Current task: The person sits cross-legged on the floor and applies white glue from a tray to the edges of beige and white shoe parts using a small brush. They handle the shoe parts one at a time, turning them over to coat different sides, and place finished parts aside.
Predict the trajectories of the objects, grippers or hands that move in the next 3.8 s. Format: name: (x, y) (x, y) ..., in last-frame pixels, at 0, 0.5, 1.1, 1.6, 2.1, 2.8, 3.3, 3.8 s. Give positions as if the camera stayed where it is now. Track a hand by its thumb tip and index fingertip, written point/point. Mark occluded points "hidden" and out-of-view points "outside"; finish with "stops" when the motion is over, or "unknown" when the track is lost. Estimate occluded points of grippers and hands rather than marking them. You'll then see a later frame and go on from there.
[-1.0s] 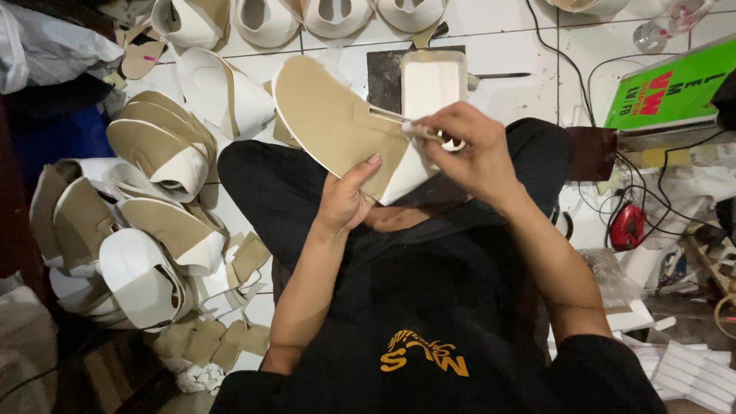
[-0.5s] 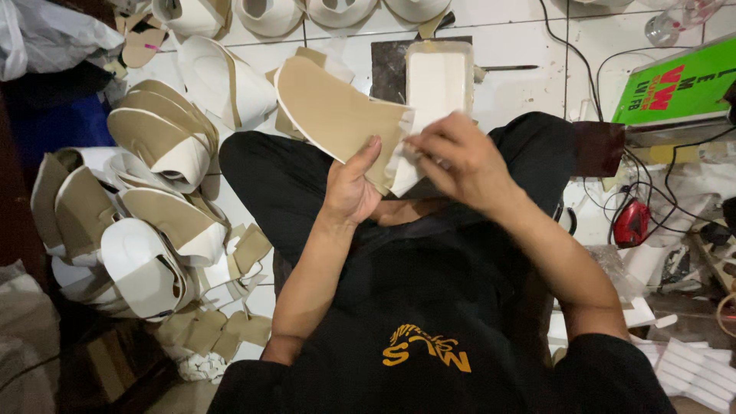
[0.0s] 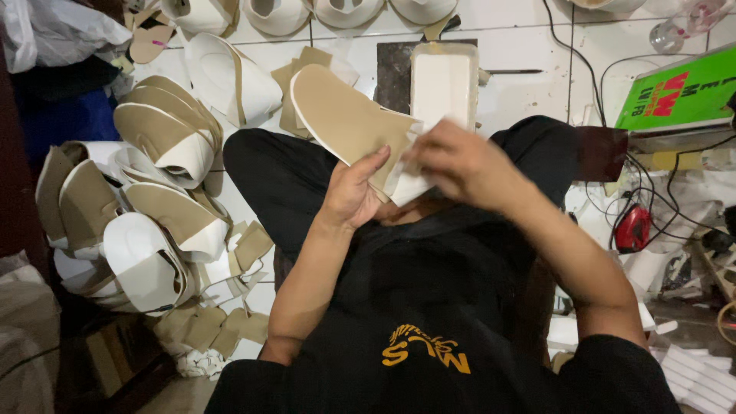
beige and white shoe upper: (357, 135) (371, 145) (357, 138) (370, 139) (385, 154) (345, 145) (351, 135) (395, 150)
small glue brush: (422, 144) (425, 140) hidden hidden (444, 138) (441, 83) (448, 133) hidden
left hand: (387, 153)/(386, 134) (388, 176)/(388, 150) (367, 153)/(371, 135) (365, 154)/(384, 133) (379, 181)/(390, 156) (353, 189)/(350, 146) (360, 175)/(358, 147) (393, 194)/(408, 171)
right hand: (421, 177)/(416, 170) (441, 157)/(429, 146) (399, 204)/(395, 208) (396, 205)/(389, 200) (441, 140)/(440, 134) (443, 91)/(446, 85) (449, 147)/(448, 136) (409, 138)/(396, 133)

